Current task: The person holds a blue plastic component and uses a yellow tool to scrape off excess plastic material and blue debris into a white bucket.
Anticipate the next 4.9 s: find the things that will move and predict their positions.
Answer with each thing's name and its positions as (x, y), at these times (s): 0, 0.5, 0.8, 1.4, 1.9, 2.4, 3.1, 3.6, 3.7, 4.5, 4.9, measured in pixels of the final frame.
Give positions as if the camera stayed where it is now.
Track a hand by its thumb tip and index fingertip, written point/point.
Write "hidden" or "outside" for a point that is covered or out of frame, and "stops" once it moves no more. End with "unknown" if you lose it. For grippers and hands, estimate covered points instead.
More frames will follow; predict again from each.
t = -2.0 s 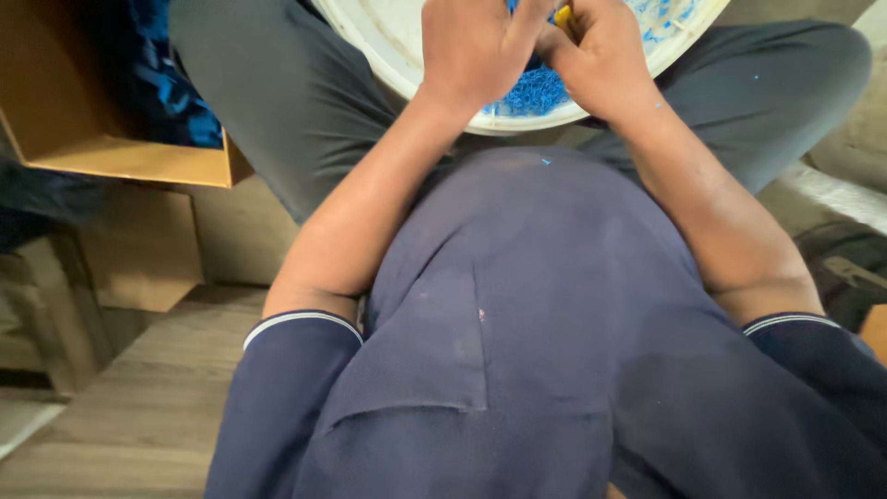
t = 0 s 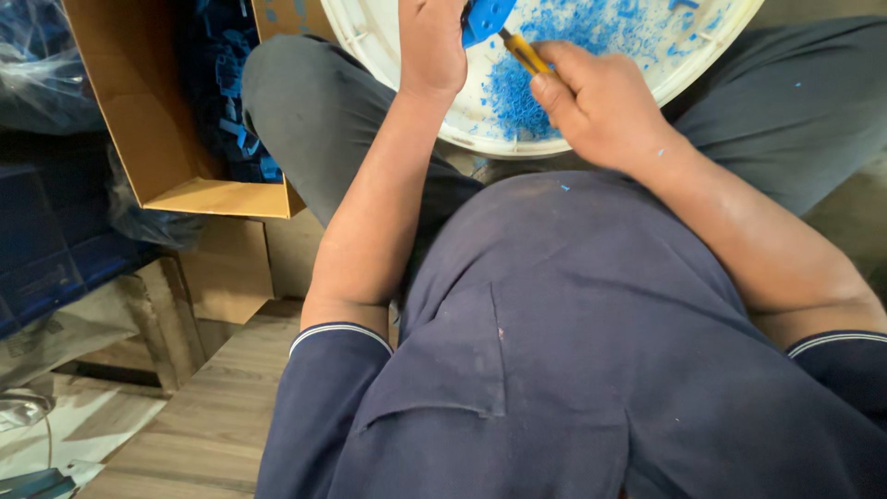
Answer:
blue plastic component: (485, 19) (461, 16) (452, 15) outside (492, 19) (488, 22) (486, 24) (483, 23) (479, 22) (516, 26) (518, 46)
yellow utility knife: (527, 54) (508, 56) (497, 63) (529, 8) (526, 57) (530, 57) (524, 44) (534, 47) (540, 46) (590, 39) (554, 66)
left hand: outside outside outside outside outside/(466, 24) outside/(459, 22) outside/(460, 27) outside/(449, 25) outside/(447, 21) (572, 59)/(538, 2) (546, 107)/(536, 27)
right hand: (538, 82)/(533, 54) (523, 87)/(516, 61) (506, 92)/(494, 51) (535, 53)/(523, 1) (536, 80)/(523, 40) (534, 90)/(530, 39) (541, 77)/(523, 43) (552, 69)/(543, 38) (556, 65)/(548, 41) (577, 27)/(562, 33) (567, 78)/(566, 63)

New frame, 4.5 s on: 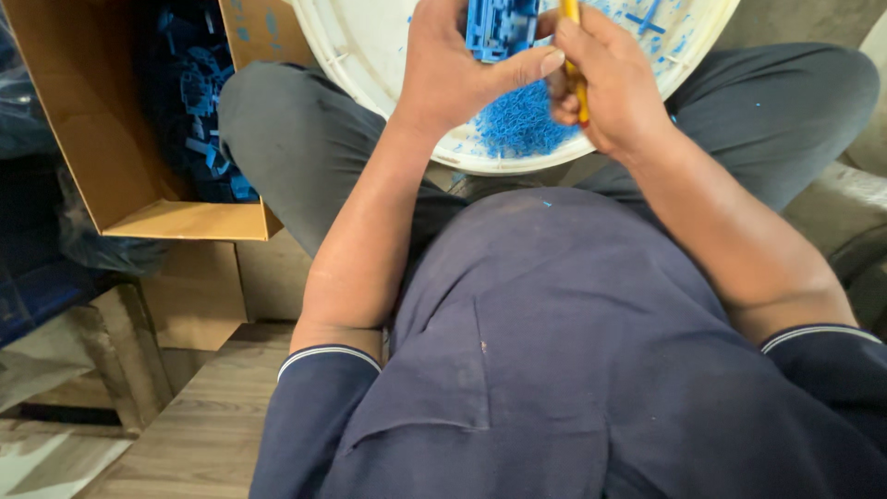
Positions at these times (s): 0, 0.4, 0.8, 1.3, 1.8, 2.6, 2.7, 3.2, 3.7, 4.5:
blue plastic component: (502, 28) (503, 49) (508, 56) (505, 53) (503, 45) (501, 37) (501, 40) (508, 50) stops
yellow utility knife: (574, 42) (539, 69) (534, 78) (529, 77) (528, 68) (536, 43) (547, 55) (549, 67) stops
left hand: (560, 59)/(522, 3) (534, 109)/(520, 29) (521, 108)/(520, 43) (526, 100)/(518, 39) (539, 90)/(523, 31) (560, 66)/(523, 25) (557, 77)/(524, 21) (546, 98)/(531, 21) (546, 100)/(531, 22) (541, 87)/(522, 35)
right hand: (561, 30)/(545, 36) (554, 80)/(551, 65) (544, 92)/(554, 75) (541, 88)/(548, 73) (540, 82)/(541, 69) (559, 65)/(548, 53) (563, 66)/(555, 64) (556, 80)/(565, 71) (555, 80)/(566, 71) (557, 77)/(560, 63)

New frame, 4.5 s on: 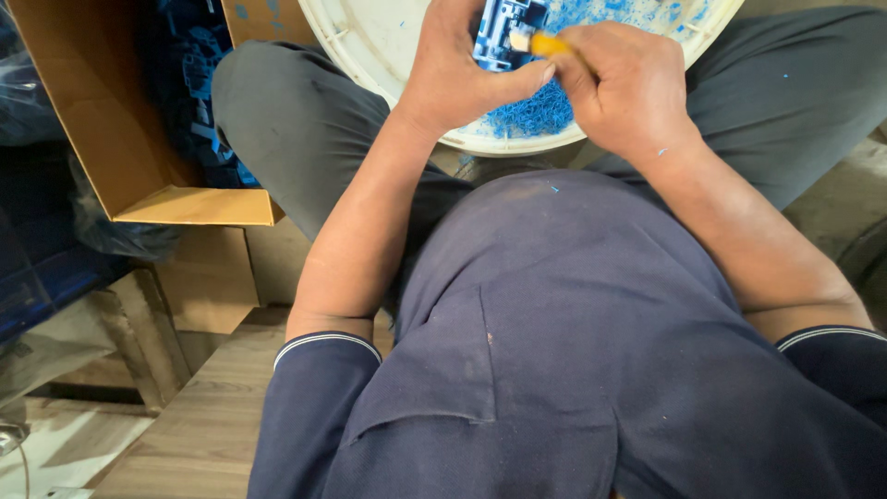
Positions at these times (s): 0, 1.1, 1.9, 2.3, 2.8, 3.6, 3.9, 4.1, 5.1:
blue plastic component: (507, 33) (517, 38) (515, 35) (508, 25) (515, 29) (518, 32) (512, 25) (510, 21) (514, 12)
yellow utility knife: (550, 46) (556, 39) (550, 39) (548, 23) (552, 22) (546, 31) (542, 34) (547, 30) (565, 26)
left hand: (547, 69)/(527, 14) (538, 57)/(528, 4) (528, 62)/(519, 9) (553, 53)/(530, 9) (564, 53)/outside (565, 50)/(525, 9) (561, 53)/(532, 12) (562, 52)/(527, 4) (566, 54)/outside
right hand: (563, 60)/(567, 44) (569, 38)/(578, 57) (560, 48)/(565, 48) (559, 37)/outside (568, 24)/(567, 49) (572, 45)/(564, 49) (556, 51)/(554, 65) (556, 50)/(551, 41) (578, 37)/(571, 22)

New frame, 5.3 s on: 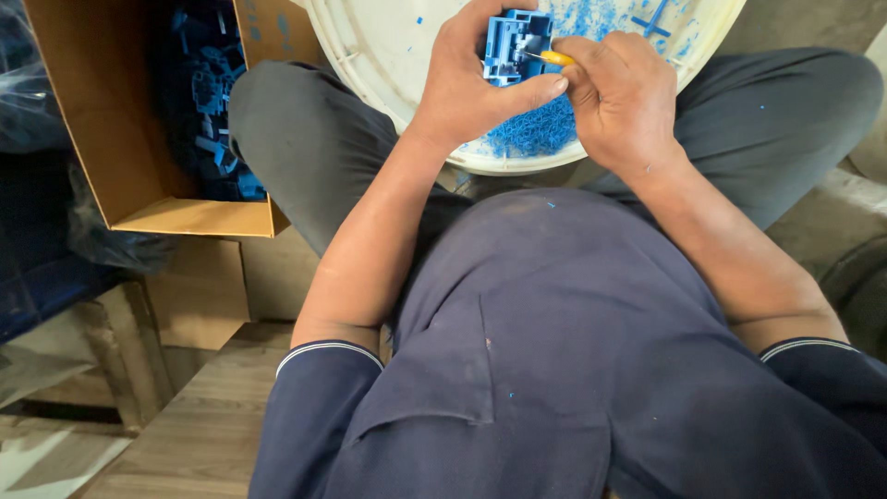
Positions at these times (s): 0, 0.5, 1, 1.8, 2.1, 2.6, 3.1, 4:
yellow utility knife: (557, 58) (552, 55) (550, 59) (543, 63) (540, 77) (553, 79) (548, 81) (545, 70)
left hand: (559, 85)/(534, 13) (558, 82)/(538, 30) (555, 82)/(537, 33) (542, 84)/(526, 35) (532, 97)/(535, 36) (535, 100)/(534, 39) (535, 111)/(537, 49) (540, 108)/(532, 47)
right hand: (568, 69)/(565, 52) (571, 76)/(561, 48) (572, 78)/(560, 50) (554, 69)/(553, 71) (544, 84)/(558, 88) (556, 97)/(560, 75) (553, 100)/(561, 76) (555, 80)/(557, 79)

